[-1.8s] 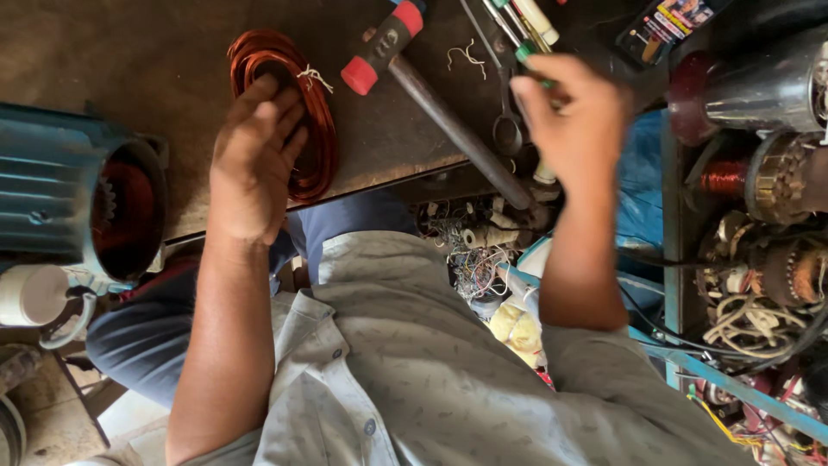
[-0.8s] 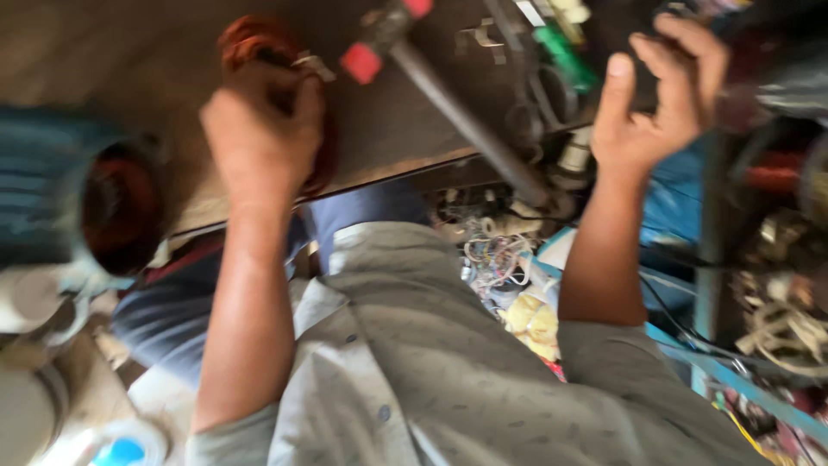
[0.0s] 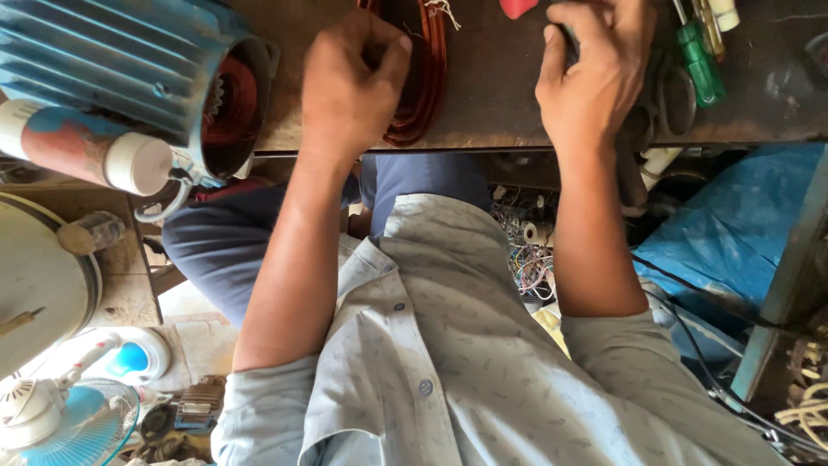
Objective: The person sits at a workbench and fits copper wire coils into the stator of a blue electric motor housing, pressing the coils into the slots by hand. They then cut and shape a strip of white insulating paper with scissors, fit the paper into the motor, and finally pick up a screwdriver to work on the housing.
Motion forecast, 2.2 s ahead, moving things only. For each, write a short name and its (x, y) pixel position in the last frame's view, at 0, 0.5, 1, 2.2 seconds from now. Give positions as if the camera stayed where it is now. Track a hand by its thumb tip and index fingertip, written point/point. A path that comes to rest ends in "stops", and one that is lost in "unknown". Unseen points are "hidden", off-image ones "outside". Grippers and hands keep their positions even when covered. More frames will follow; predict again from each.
tied bundle of copper wire coils: (404, 62) (374, 56) (328, 117) (352, 121)
mallet with red-tipped head: (589, 78) (574, 86) (554, 120) (554, 120)
left hand: (402, 43)/(396, 46) (223, 12)/(297, 70) (198, 90)/(329, 80) (205, 190)/(304, 93)
right hand: (556, 42)/(560, 20) (434, 11)/outside (368, 65)/(364, 63) (390, 72)/(391, 75)

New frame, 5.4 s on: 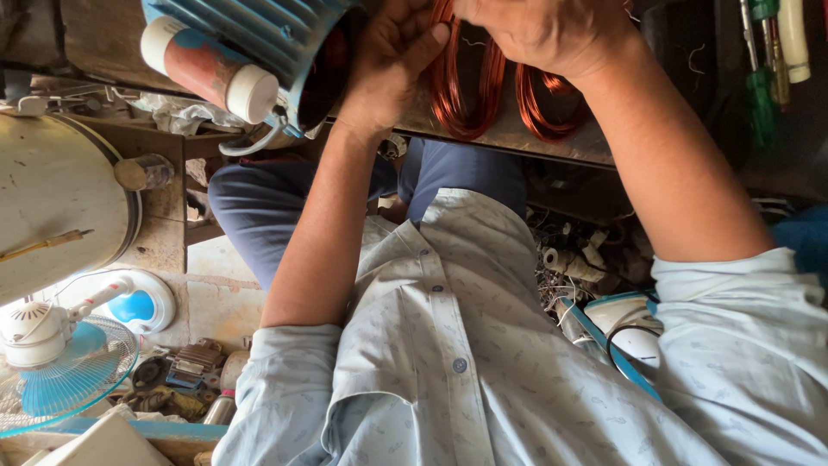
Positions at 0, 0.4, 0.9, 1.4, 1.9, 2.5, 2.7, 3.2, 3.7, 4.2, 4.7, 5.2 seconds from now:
copper wire coil: (463, 71) (467, 74) (471, 50) (475, 49) (487, 61) (502, 56) (500, 54) (501, 55) (498, 61) (499, 73) (501, 68) (504, 60)
copper wire coil: hidden hidden (490, 65) (490, 100) (506, 106) (515, 111) (535, 100) (534, 63) (526, 65) (527, 67) (524, 90) (565, 134)
left hand: (442, 30)/outside (452, 17)/(453, 5) (492, 8)/outside (500, 6)/outside (514, 38)/(503, 3) (516, 33)/outside (512, 32)/outside (512, 23)/outside (518, 20)/outside (516, 25)/outside (514, 18)/outside outside

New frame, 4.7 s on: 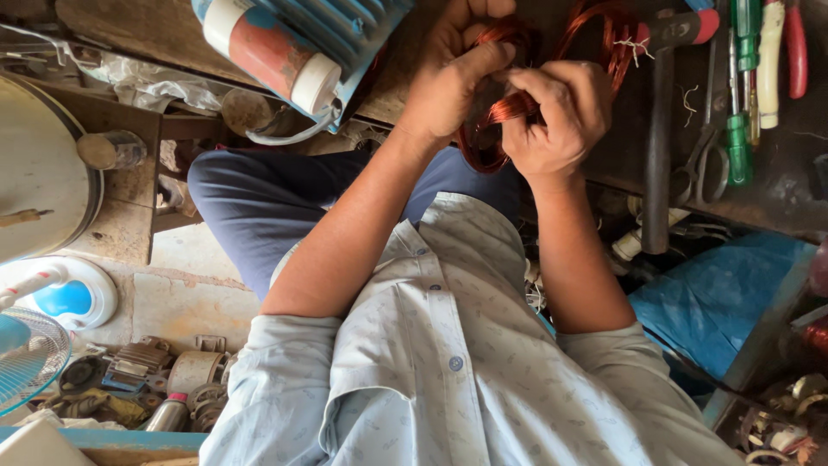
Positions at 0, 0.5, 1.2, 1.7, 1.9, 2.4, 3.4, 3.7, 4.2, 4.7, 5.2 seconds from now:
copper wire coil: (492, 88) (490, 82) (534, 62) stops
copper wire coil: (514, 109) (550, 150) (594, 24) (561, 143) (546, 165) (512, 166) (459, 156) (496, 185) (524, 169) (487, 178) (473, 194)
left hand: (507, 46)/(506, 6) (504, 7)/outside (562, 81)/(555, 56) (560, 194)/(533, 150) (507, 207)/(500, 183) (488, 176)/(459, 169) (454, 182)/(416, 211) (500, 222)/(479, 201) (433, 189)/(449, 222) (428, 196)/(422, 228) (429, 208)/(433, 234)
right hand: (516, 88)/(519, 72) (557, 129)/(591, 97) outside (546, 157)/(634, 69) (584, 193)/(666, 65) (562, 140)/(646, 61) (514, 132)/(540, 78) (531, 140)/(555, 92) (580, 174)/(599, 102) (538, 175)/(534, 151) (439, 220)/(447, 207)

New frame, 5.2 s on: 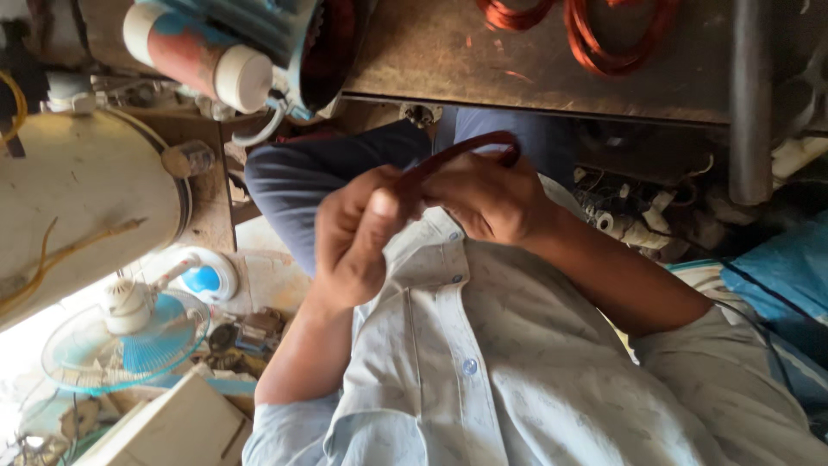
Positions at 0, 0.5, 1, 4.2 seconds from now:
blue electric motor housing: (259, 28) (259, 28) (259, 28) (253, 2)
copper wire coil: (453, 162) (431, 150) (425, 196) hidden
left hand: (379, 192)/(406, 217) (373, 169)/(364, 177) (413, 260)/(366, 209) (127, 123)/(166, 12)
right hand: (428, 196)/(428, 181) (396, 189)/(393, 187) (394, 208)/(385, 211) unknown

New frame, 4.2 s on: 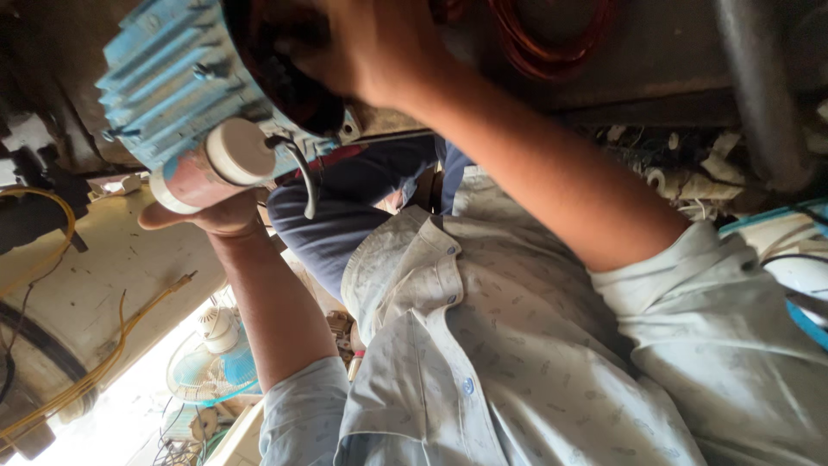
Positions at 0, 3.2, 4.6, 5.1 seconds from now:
blue electric motor housing: (213, 78) (202, 93) (197, 92) (204, 91)
left hand: (140, 218)/(149, 107) (123, 147)/(131, 80) (133, 123)/(139, 72) (133, 125)/(138, 77)

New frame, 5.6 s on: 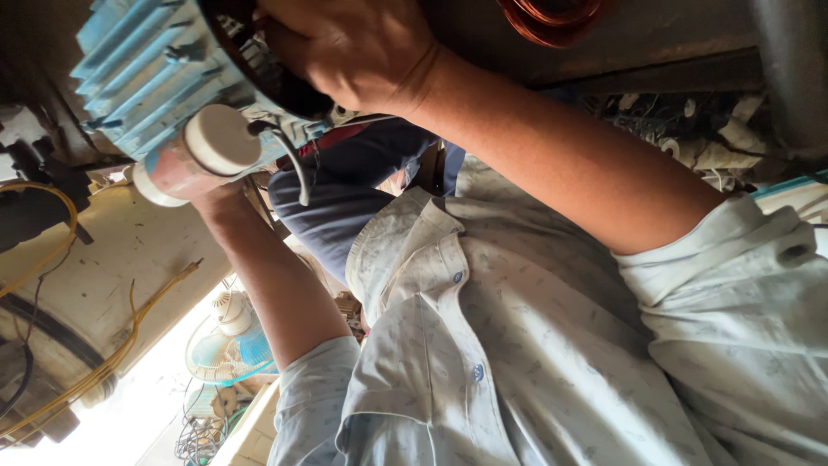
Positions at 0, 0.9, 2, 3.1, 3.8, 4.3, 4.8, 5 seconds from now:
blue electric motor housing: (194, 71) (290, 22) outside outside outside outside outside outside
left hand: (151, 109)/(148, 66) (217, 70)/(174, 41) outside outside outside outside outside outside
right hand: (288, 40)/(280, 28) outside outside (316, 44)/outside (224, 34)/outside (288, 57)/(226, 9) (311, 62)/(253, 11) (313, 64)/(257, 14)

